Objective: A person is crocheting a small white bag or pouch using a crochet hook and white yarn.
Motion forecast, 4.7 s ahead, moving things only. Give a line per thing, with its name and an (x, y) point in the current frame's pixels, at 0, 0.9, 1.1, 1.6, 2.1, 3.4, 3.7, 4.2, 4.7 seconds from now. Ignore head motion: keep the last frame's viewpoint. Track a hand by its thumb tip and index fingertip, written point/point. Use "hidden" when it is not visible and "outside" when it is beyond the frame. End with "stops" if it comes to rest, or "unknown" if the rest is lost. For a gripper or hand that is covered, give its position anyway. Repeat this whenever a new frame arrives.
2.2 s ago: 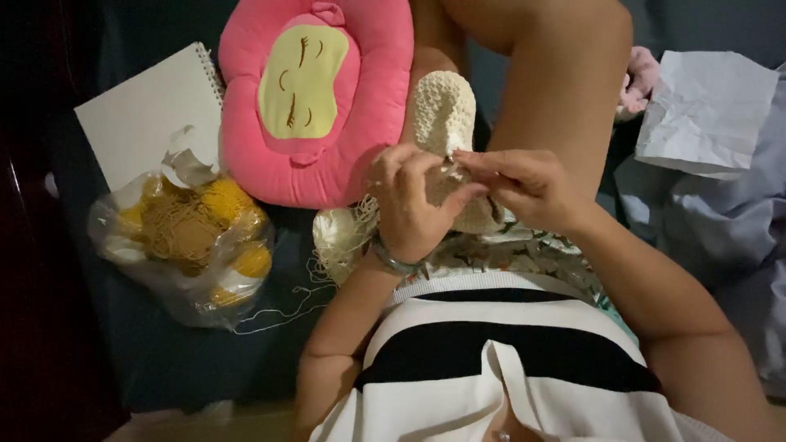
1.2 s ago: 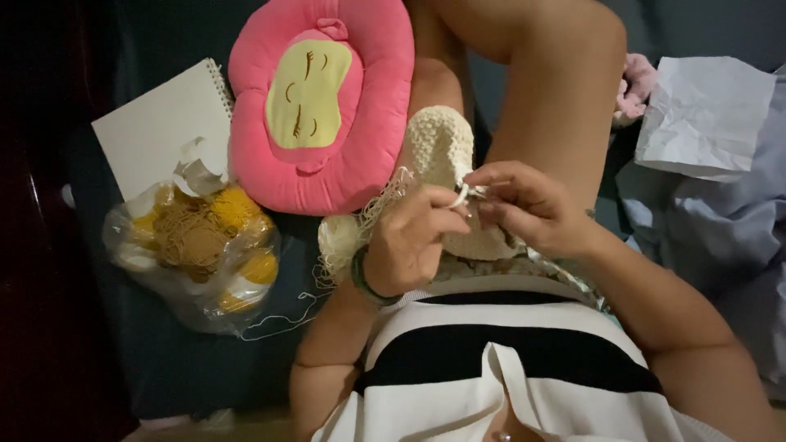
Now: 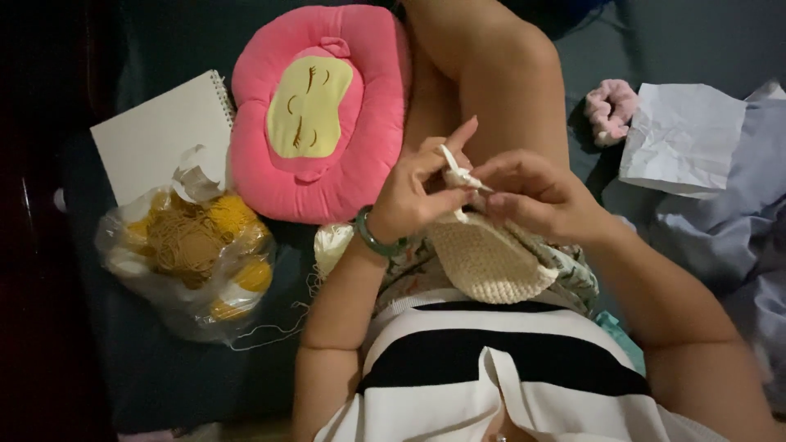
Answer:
cream crocheted pouch: (489, 255) (502, 260) stops
metal crochet hook: (486, 189) (518, 171) (521, 173) (520, 170) (528, 181) (530, 188) (530, 184) (533, 194) (531, 191)
left hand: (481, 200)/(481, 134) (491, 188)/(499, 173) (494, 178)/(508, 141) (495, 179)/(504, 177) (503, 184)/(517, 179) (507, 190)/(525, 176) (510, 189)/(510, 192) (511, 196)/(528, 186) (504, 191)/(522, 183)
right hand: (492, 201)/(472, 174) (531, 176)/(524, 182) (541, 183)/(531, 186) (538, 177)/(535, 168) (557, 196)/(532, 182) (572, 197)/(539, 185) (571, 185)/(544, 179) (573, 205)/(547, 191) (558, 200)/(543, 194)

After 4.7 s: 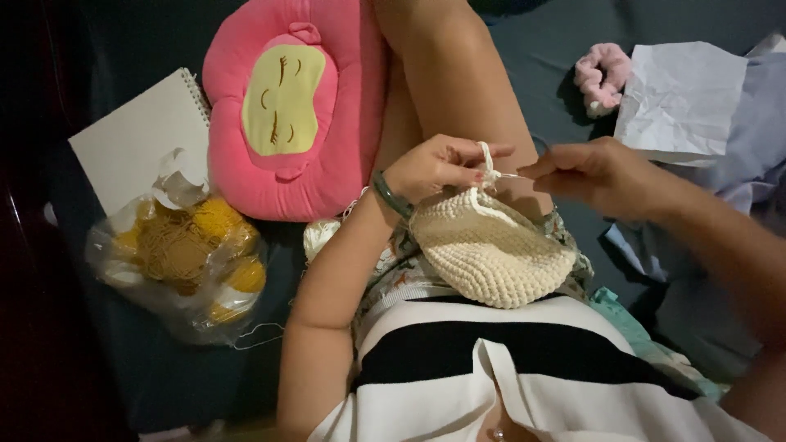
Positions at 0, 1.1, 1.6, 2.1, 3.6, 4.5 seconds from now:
cream crocheted pouch: (490, 252) (500, 263) (511, 267) (509, 270) (448, 210) (441, 215)
metal crochet hook: (513, 176) (513, 176) (507, 179) (507, 178) (472, 168) (448, 183)
left hand: (485, 178)/(504, 168) (490, 173)/(494, 183) (488, 178)/(492, 174) (493, 180)/(490, 177) (445, 180)/(448, 149) (422, 196)/(419, 159)
right hand: (542, 184)/(527, 178) (533, 184)/(521, 185) (522, 188)/(513, 177) (520, 189)/(516, 178) (486, 176)/(468, 152) (463, 191)/(450, 171)

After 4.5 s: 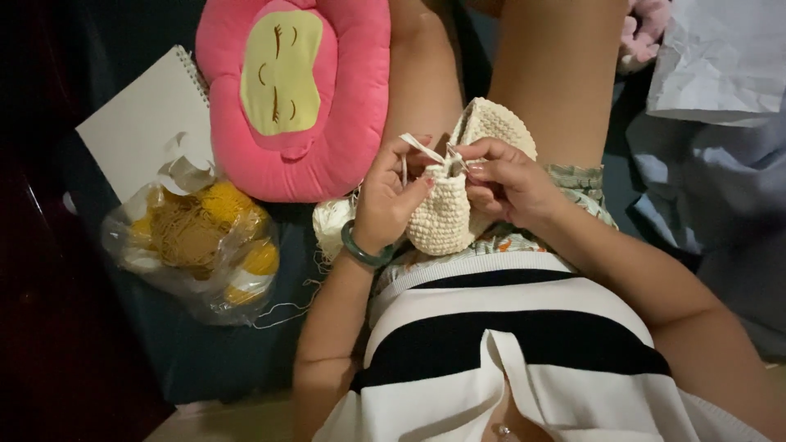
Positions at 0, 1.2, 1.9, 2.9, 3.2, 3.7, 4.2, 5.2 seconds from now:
cream crocheted pouch: (452, 196) (449, 194) (458, 175) (447, 169) (440, 163) stops
metal crochet hook: (459, 161) (442, 183) (442, 206) (435, 197) (426, 198) (431, 194) (434, 191) (437, 186)
left hand: (431, 177)/(426, 136) (416, 199)/(398, 151) (428, 214)/(404, 170) (423, 209)/(410, 196) (416, 205)/(377, 182) (419, 210)/(380, 164) (418, 199)/(387, 160) (418, 199)/(397, 155)
right hand: (475, 168)/(461, 147) (461, 187)/(440, 174) (490, 209)/(457, 211) (452, 221)/(439, 213) (437, 210)/(430, 208) (438, 212)/(439, 197) (448, 206)/(442, 198) (449, 202)/(443, 199)

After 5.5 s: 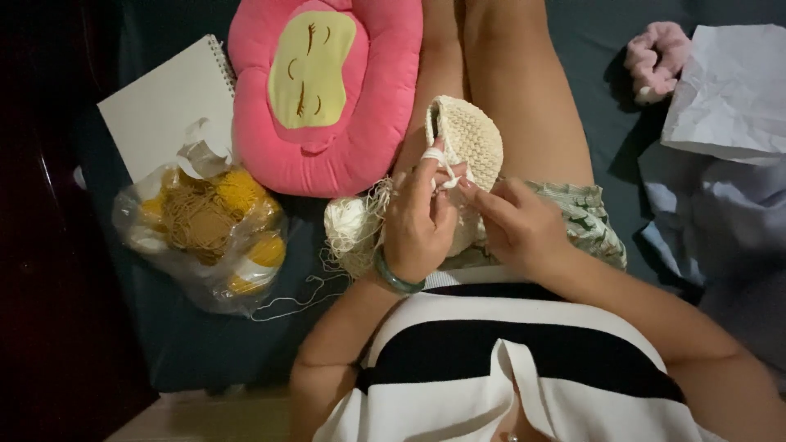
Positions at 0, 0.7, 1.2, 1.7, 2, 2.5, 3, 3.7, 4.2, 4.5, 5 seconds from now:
cream crocheted pouch: (467, 165) (477, 171) (492, 227) (493, 211) (500, 211) (514, 210) (525, 212) (514, 201) (478, 187) (481, 178) (482, 163)
metal crochet hook: (461, 183) (490, 175) (503, 173) (502, 150) (503, 156) (540, 168) (558, 171) (537, 158) (501, 190) (506, 187) (518, 208)
left hand: (439, 191)/(442, 146) (448, 179)/(453, 122) (471, 178)/(489, 121) (485, 158)/(479, 97) (498, 166)/(491, 98) (515, 179)/(516, 101) (522, 184)/(541, 124) (510, 176)/(518, 106) (482, 217)/(485, 141) (480, 203)/(482, 149) (497, 218)/(503, 178)
right hand: (489, 208)/(469, 194) (506, 194)/(470, 166) (517, 180)/(482, 143) (503, 160)/(494, 127) (523, 174)/(510, 154) (555, 172)/(556, 162) (584, 181)/(580, 173) (564, 176)/(530, 149) (520, 194)/(492, 179) (528, 194)/(508, 180) (559, 220)/(516, 209)

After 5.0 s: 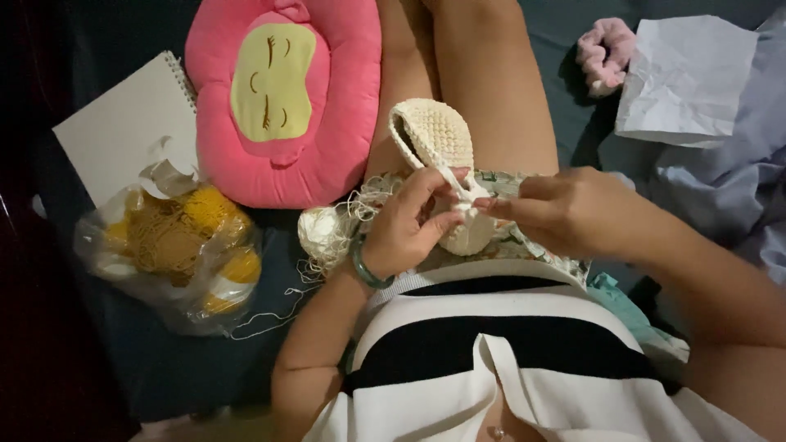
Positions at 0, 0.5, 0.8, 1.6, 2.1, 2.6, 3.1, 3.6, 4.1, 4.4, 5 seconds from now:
cream crocheted pouch: (445, 162) (423, 163) (419, 158) (425, 159) (452, 141) (471, 170) (476, 216) (469, 173) (479, 211) (484, 215) (491, 221)
metal crochet hook: (483, 204) (486, 218) (475, 206) (471, 202) (485, 195) (496, 189) (481, 186) (492, 186) (512, 187) (522, 187) (546, 204)
left hand: (463, 214)/(465, 176) (479, 227)/(467, 197) (469, 213)/(448, 180) (462, 216)/(437, 156) (466, 204)/(475, 147) (479, 204)/(482, 167) (479, 199)/(485, 148) (475, 193)/(469, 148) (485, 199)/(492, 152) (493, 202)/(510, 153) (498, 219)/(523, 183)
right hand: (523, 213)/(480, 204) (515, 229)/(495, 226) (484, 211)/(484, 213) (504, 207)/(473, 201) (527, 200)/(484, 187) (512, 196)/(477, 159) (512, 189)/(481, 182) (505, 199)/(489, 171) (528, 197)/(527, 189) (553, 185)/(538, 182) (580, 206)/(557, 214)

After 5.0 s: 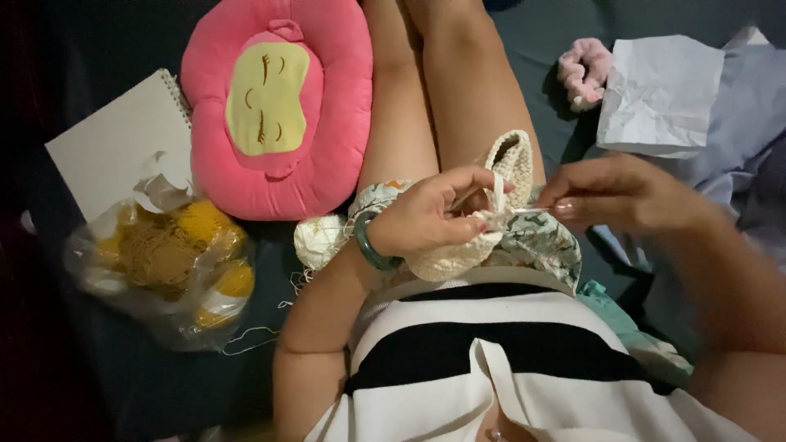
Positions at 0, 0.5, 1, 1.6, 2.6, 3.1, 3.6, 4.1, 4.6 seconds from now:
cream crocheted pouch: (479, 227) (459, 228) (416, 177) (424, 175) (440, 181) (433, 181) (436, 176) (480, 215) (481, 195)
metal crochet hook: (531, 210) (477, 185) (495, 195) (510, 195) (506, 191) (501, 198) (501, 197) (506, 198) (529, 162)
left hand: (486, 224)/(508, 190) (464, 219)/(464, 164) (480, 210)/(492, 175) (501, 205)/(506, 168) (508, 201)/(491, 169) (500, 207)/(494, 169) (489, 210)/(499, 182) (485, 211)/(499, 185) (386, 226)/(391, 210)
right hand: (562, 211)/(541, 219) (503, 192)/(475, 180) (526, 203)/(494, 194) (558, 210)/(515, 193) (517, 197)/(512, 192) (517, 211)/(505, 202) (546, 216)/(509, 198) (533, 207)/(505, 190) (558, 186)/(535, 163)

